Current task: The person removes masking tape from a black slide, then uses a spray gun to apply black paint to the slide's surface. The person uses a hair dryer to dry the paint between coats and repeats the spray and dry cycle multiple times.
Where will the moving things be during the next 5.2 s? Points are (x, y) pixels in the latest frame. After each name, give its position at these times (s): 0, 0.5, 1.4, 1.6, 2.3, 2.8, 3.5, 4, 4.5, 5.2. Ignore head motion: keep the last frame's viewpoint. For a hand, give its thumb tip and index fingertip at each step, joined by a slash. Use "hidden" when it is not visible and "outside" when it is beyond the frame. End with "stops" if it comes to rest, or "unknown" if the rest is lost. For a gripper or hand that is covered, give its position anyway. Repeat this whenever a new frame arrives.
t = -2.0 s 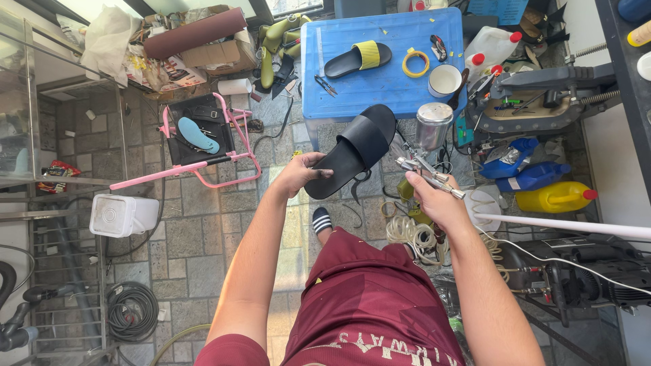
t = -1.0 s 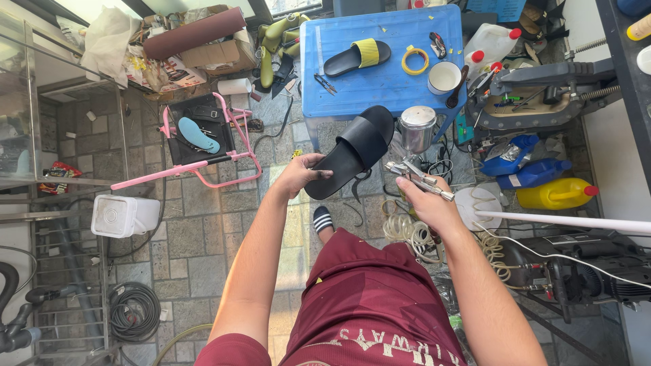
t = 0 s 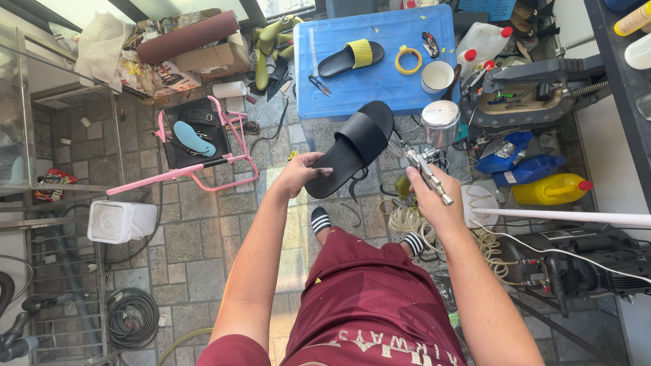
metal spray gun: (426, 166) (414, 172) (427, 164) (437, 165) (415, 169) (412, 172) (424, 166) (411, 170) (404, 171) (414, 165)
left hand: (330, 174)/(332, 159) (335, 169)/(337, 155) (332, 170)/(324, 144) (331, 171)/(321, 146) (332, 172)/(325, 153) (332, 171)/(323, 153) (330, 170)/(319, 153) (329, 167)/(319, 153) (325, 165)/(317, 154) (326, 167)/(319, 158)
right hand: (411, 173)/(413, 181) (400, 180)/(405, 189) (410, 174)/(412, 186) (419, 171)/(418, 180) (404, 176)/(409, 185) (396, 183)/(401, 199) (409, 172)/(410, 180) (397, 177)/(401, 186) (389, 182)/(395, 198) (401, 170)/(405, 181)

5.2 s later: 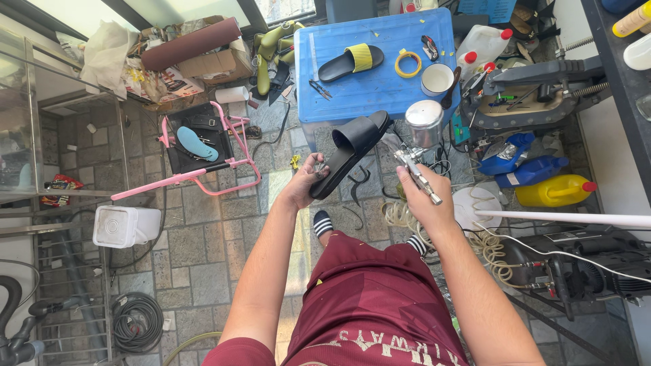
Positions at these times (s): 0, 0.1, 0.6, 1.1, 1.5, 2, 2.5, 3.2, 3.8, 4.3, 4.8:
black slide sandal: (352, 153) (352, 153) (350, 155) (353, 156) (353, 158) (352, 159) (351, 158) (356, 147) (407, 168) (454, 190) (460, 183)
metal spray gun: (414, 166) (411, 168) (402, 172) (417, 165) (423, 161) (407, 171) (415, 172) (419, 175) (568, 249) outside outside
left hand: (327, 168)/(320, 160) (328, 169)/(321, 160) (328, 170)/(321, 161) (328, 171)/(320, 163) (328, 173)/(320, 164) (329, 173)/(320, 164) (328, 175)/(316, 162) (330, 171)/(322, 156) (386, 196)/(388, 170) (434, 220)/(442, 191) (434, 211)/(444, 185)
right hand: (401, 171)/(406, 182) (397, 173)/(403, 182) (386, 181)/(390, 197) (400, 172)/(401, 182) (407, 166)/(407, 177) (393, 180)/(395, 187) (400, 181)/(406, 197) (404, 182)/(405, 188) (533, 259)/(529, 256) (622, 315)/(640, 323) outside

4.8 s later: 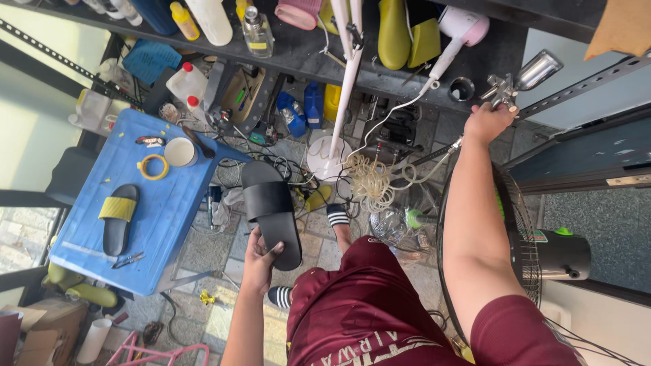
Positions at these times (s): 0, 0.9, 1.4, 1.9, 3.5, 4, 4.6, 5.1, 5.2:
black slide sandal: (272, 213) (280, 229) (269, 245) (236, 281) (195, 287) (194, 304) (197, 322) (205, 317) (206, 317)
metal spray gun: (509, 87) (530, 111) hidden hidden hidden hidden hidden hidden hidden
pink and white hair dryer: (461, 28) (461, 28) hidden hidden hidden (258, 223) (199, 284) (210, 272) (211, 278)
left hand: (283, 248)/(268, 225) (292, 260)/(276, 239) (285, 271)/(268, 254) (259, 302)/(240, 293) (205, 319)/(210, 297) (201, 342)/(209, 316) (210, 350)/(210, 327) (218, 347)/(198, 338) (218, 348)/(200, 337)
right hand: (489, 104)/(498, 102) (527, 112)/(520, 107) unknown

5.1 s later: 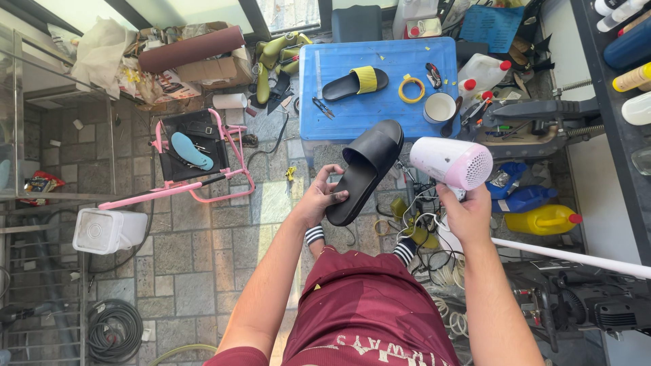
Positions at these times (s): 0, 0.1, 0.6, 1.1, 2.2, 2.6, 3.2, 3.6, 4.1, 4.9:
black slide sandal: (365, 170) (365, 171) (366, 174) (361, 173) (357, 169) (354, 168) (358, 171) (355, 166) stops
pink and white hair dryer: (453, 165) (446, 168) (432, 172) (423, 167) (418, 170) (415, 173) (411, 171) (404, 166) (392, 185) (386, 177)
left hand: (347, 194)/(340, 171) (347, 194)/(341, 173) (347, 194)/(344, 172) (344, 195)/(334, 176) (343, 199)/(343, 175) (343, 200)/(341, 176) (356, 202)/(347, 178) (358, 197)/(344, 179) (327, 194)/(334, 175) (321, 188)/(329, 171)
right hand: (440, 187)/(444, 174) (438, 188)/(443, 176) (430, 192)/(433, 181) (422, 189)/(426, 177) (420, 192)/(424, 182) (418, 196)/(421, 180) (408, 193)/(411, 182) (403, 191)/(407, 181) (401, 202)/(402, 184) (389, 196)/(394, 183)

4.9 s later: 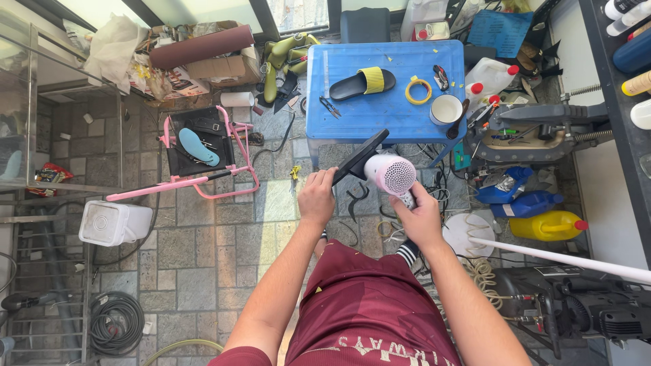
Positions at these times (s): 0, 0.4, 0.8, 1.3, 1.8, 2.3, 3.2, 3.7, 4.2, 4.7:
black slide sandal: (359, 160) (359, 160) (364, 168) (362, 166) (361, 172) (359, 172) (362, 173) (369, 179) (369, 186) (364, 194)
pink and white hair dryer: (392, 176) (405, 168) (402, 166) (393, 170) (414, 159) (417, 164) (406, 155) (419, 168) (424, 170) (415, 185)
left hand: (326, 185)/(335, 169) (335, 191)/(337, 172) (346, 198)/(346, 179) (338, 192)/(345, 175) (345, 198)/(342, 176) (348, 198)/(343, 175) (351, 201)/(344, 178) (354, 205)/(354, 184) (350, 207)/(352, 187) (348, 210)/(355, 197)
right hand: (394, 195)/(399, 182) (405, 190)/(409, 177) (406, 187)/(413, 174) (398, 191)/(401, 180) (415, 181)/(417, 170) (421, 187)/(424, 169) (412, 180)/(419, 167) (425, 194)/(426, 182) (430, 200)/(434, 180) (428, 209)/(427, 187)

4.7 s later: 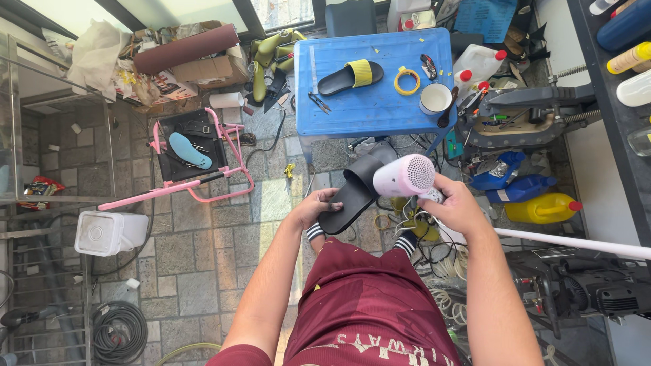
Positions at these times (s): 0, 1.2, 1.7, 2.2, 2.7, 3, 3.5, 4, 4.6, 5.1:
black slide sandal: (356, 190) (356, 163) (356, 153) (356, 154) (357, 165) (357, 167) (352, 167) (361, 175) (378, 170) (425, 178)
pink and white hair dryer: (405, 178) (403, 161) (388, 164) (386, 165) (415, 153) (419, 154) (421, 155) (416, 158) (458, 156) outside
left hand: (341, 207)/(347, 194) (357, 195)/(340, 180) (335, 189)/(336, 170) (330, 186)/(334, 169) (347, 197)/(343, 174) (349, 193)/(345, 173) (339, 183)/(347, 176) (352, 198)/(350, 182) (371, 190)/(360, 169) (412, 194)/(409, 175)
right hand: (419, 201)/(417, 179) (401, 187)/(408, 174) (396, 188)/(399, 168) (394, 190)/(398, 174) (419, 180)/(421, 166) (422, 180)/(421, 167) (421, 181)/(423, 169) (416, 182)/(420, 166) (459, 189)/(478, 178) (640, 295)/outside

